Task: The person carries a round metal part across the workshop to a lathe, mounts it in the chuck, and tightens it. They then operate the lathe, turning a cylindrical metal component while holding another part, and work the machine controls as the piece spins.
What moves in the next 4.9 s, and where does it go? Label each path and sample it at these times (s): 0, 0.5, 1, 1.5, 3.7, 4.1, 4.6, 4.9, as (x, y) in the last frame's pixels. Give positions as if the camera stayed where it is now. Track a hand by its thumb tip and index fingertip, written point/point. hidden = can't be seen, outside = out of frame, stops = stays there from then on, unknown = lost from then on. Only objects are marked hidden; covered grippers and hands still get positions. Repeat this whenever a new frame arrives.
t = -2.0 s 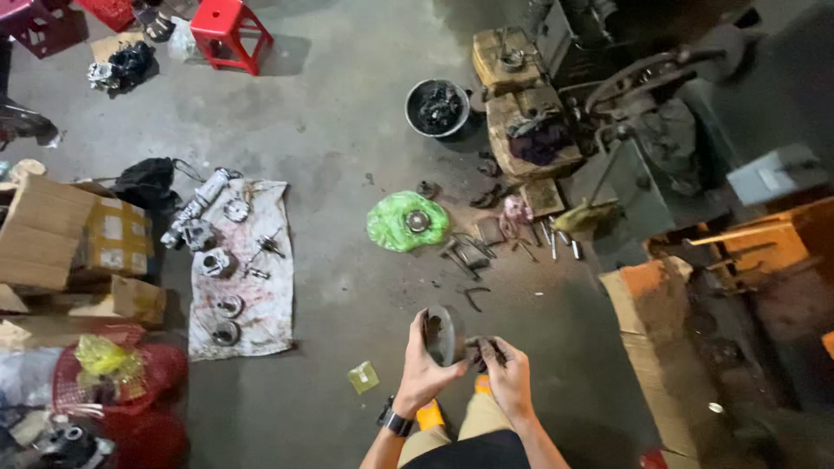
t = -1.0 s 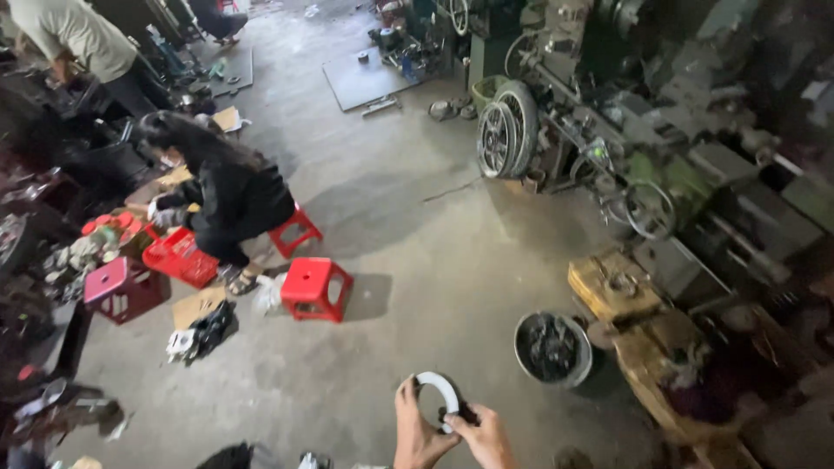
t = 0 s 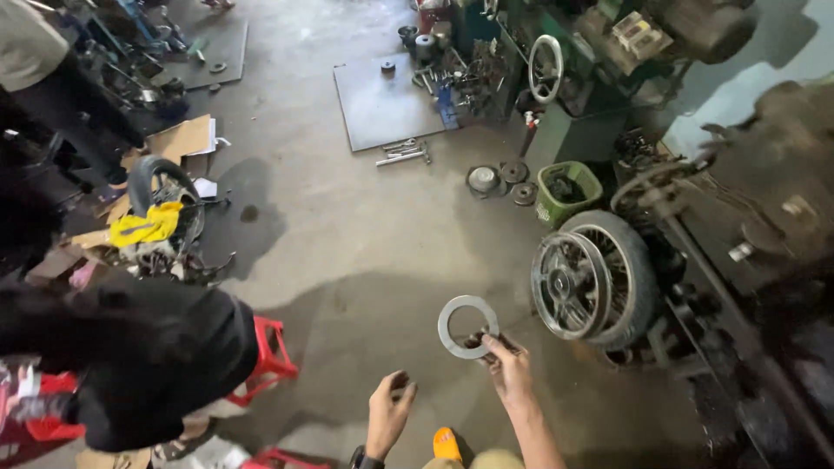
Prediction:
flat steel ring: (468, 327) (415, 143) (330, 77) (295, 21) outside outside hidden hidden
small dark metal pieces: (476, 340) (421, 146) (337, 78) (300, 24) hidden hidden hidden hidden
left hand: (411, 385)/(400, 371) (396, 150)/(403, 156) (323, 84)/(326, 90) (285, 21)/(287, 26) outside outside unknown
right hand: (490, 341)/(486, 336) (430, 141)/(427, 142) (341, 74)/(339, 77) (303, 20)/(302, 26) unknown

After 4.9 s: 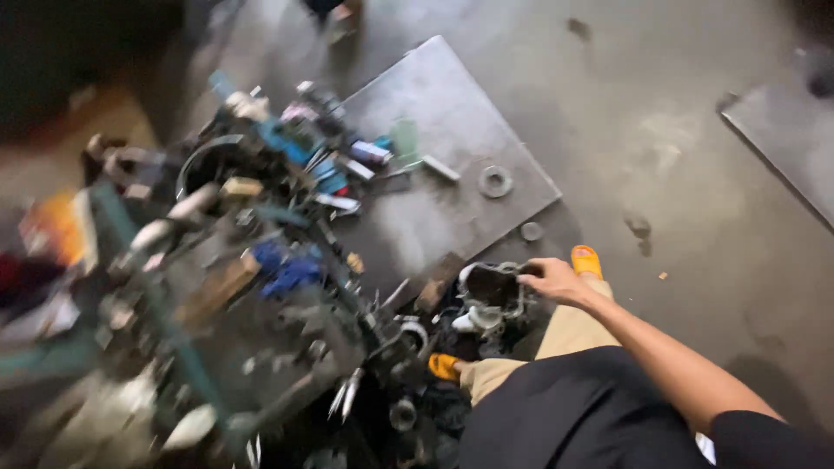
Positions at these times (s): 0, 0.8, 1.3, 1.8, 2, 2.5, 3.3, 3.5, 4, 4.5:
right hand: (523, 280)/(525, 278) outside outside outside outside outside outside outside outside unknown

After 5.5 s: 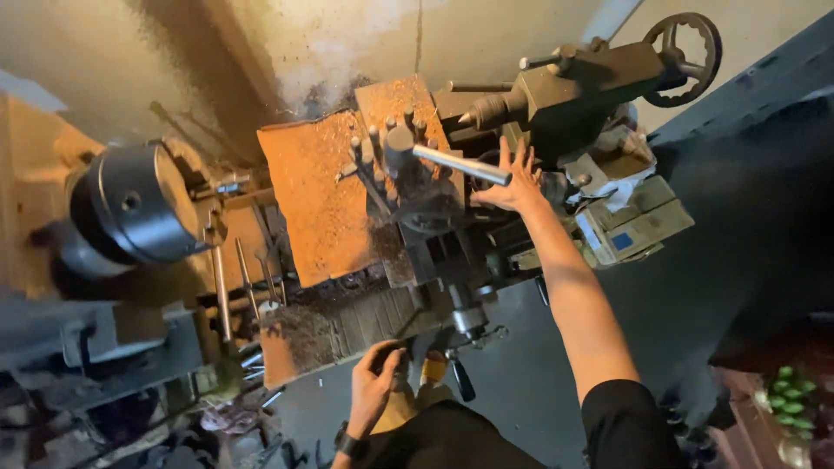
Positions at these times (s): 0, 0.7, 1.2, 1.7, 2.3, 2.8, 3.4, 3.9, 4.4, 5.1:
round clutch shoe plate: hidden (499, 173) (485, 180) (644, 289) (541, 306) (339, 301) (290, 252) (250, 174) (240, 170) hidden
dark clutch drum with gear: hidden (481, 287) (456, 279) (505, 187) (477, 182) stops
steel nut: hidden hidden hidden hidden hidden outside outside outside outside (28, 190)
left hand: (397, 353)/(400, 343) (447, 278)/(471, 274) (476, 302)/(449, 255) (505, 205)/(519, 166) (463, 283)/(464, 248) (321, 363)/(317, 298) (275, 313)/(261, 280) (212, 232)/(198, 218) (234, 184)/(226, 154) (175, 207)/(151, 188)
right hand: (476, 202)/(508, 135) (478, 278)/(510, 206) (480, 208)/(486, 156) (665, 292)/(647, 264) (586, 317)/(541, 273) (387, 305)/(375, 285) (338, 252)/(319, 244) (260, 183)/(270, 157) (256, 197)/(260, 159) outside

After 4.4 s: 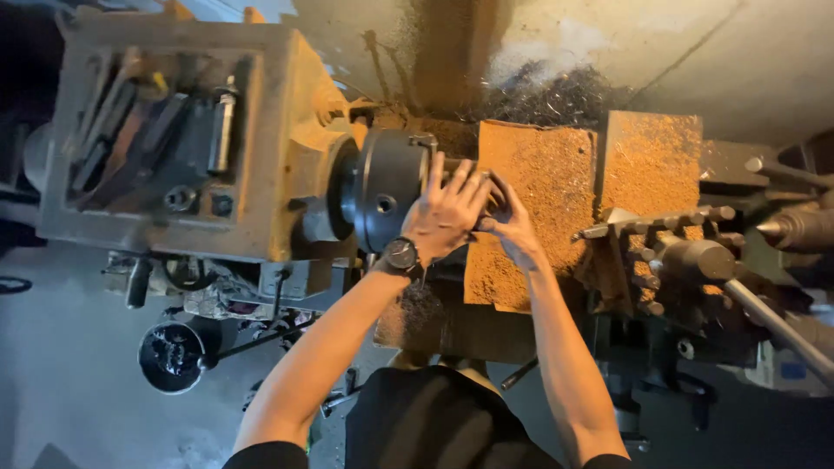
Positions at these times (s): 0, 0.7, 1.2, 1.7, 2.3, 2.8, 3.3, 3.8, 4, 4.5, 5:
round clutch shoe plate: (489, 199) hidden hidden (474, 207) (473, 201) (475, 204) (471, 202) stops
steel nut: (180, 199) (325, 186) (462, 174) (487, 246) (464, 203) (482, 209) (472, 204) stops
left hand: (474, 210)/(482, 177) (398, 198)/(384, 172) (467, 240)/(466, 185) stops
right hand: (481, 222)/(489, 172) (205, 204)/(192, 198) (451, 174)/(453, 153) (503, 250)/(483, 235) (459, 210)/(457, 198) (485, 215)/(483, 199) (466, 212)/(468, 195) (466, 207)/(467, 199) stops

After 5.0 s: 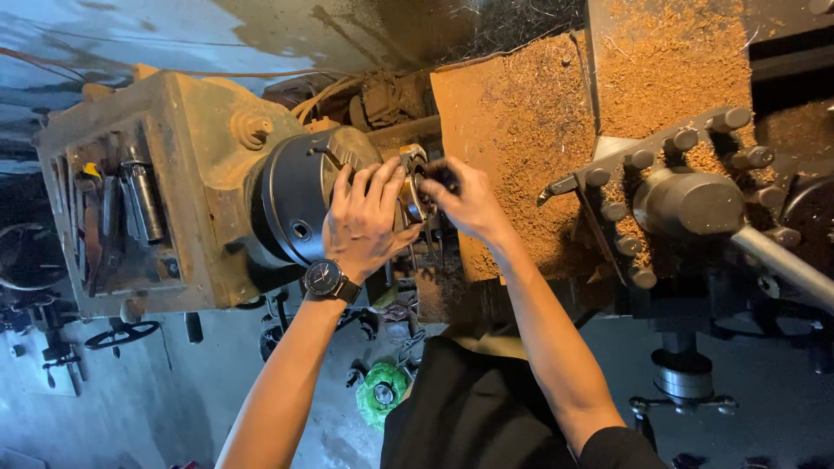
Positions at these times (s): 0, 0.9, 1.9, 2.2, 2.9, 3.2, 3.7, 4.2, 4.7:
steel wrench: hidden hidden hidden hidden hidden hidden hidden (423, 250) (442, 242)
left hand: (418, 228)/(397, 167) (419, 230)/(400, 168) (420, 226)/(401, 167) (421, 227)/(400, 167) (435, 330)/(427, 301) (401, 251)/(395, 228) (445, 295)/(429, 247) (335, 240)/(291, 176) (332, 245)/(293, 185)
right hand: (426, 186)/(431, 177) (422, 192)/(427, 178) (420, 195)/(424, 177) (424, 191)/(426, 174) (438, 193)/(437, 174) (421, 188)/(425, 178) (454, 275)/(453, 278) (421, 262)/(428, 260) (450, 268)/(455, 277)

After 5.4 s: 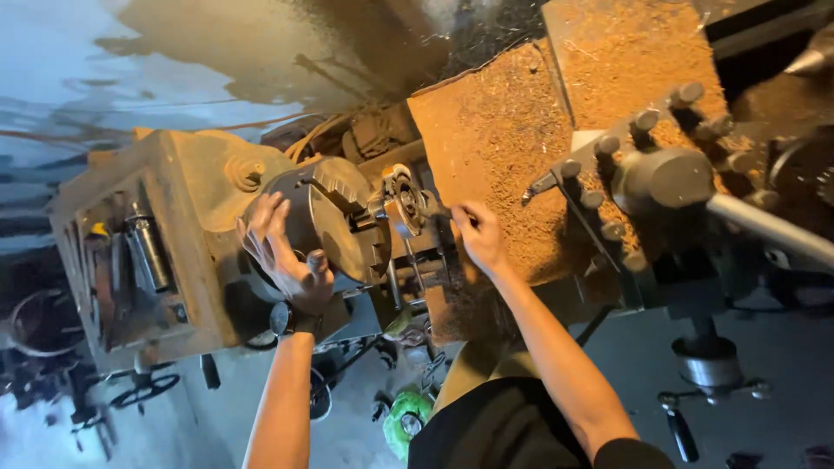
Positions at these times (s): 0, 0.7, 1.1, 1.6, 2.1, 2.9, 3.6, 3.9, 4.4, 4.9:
steel wrench: (440, 214) (429, 210) (434, 211) (439, 202) (433, 319) (478, 343) (479, 330) (478, 324) (475, 321) (439, 232)
left hand: (321, 248)/(290, 201) (332, 242)/(297, 198) (335, 241)/(300, 199) (332, 245)/(300, 201) (370, 325)/(345, 308) (301, 325)/(304, 345) (312, 337)/(297, 332) (355, 323)/(345, 333) (344, 299)/(337, 291) (418, 246)/(394, 168)
right hand: (454, 214)/(453, 215) (440, 208)/(437, 215) (447, 207)/(447, 215) (447, 196)/(447, 209) (438, 339)/(432, 329) (488, 360)/(485, 339) (485, 349)/(482, 324) (487, 343)/(482, 315) (486, 343)/(483, 318) (452, 251)/(449, 229)

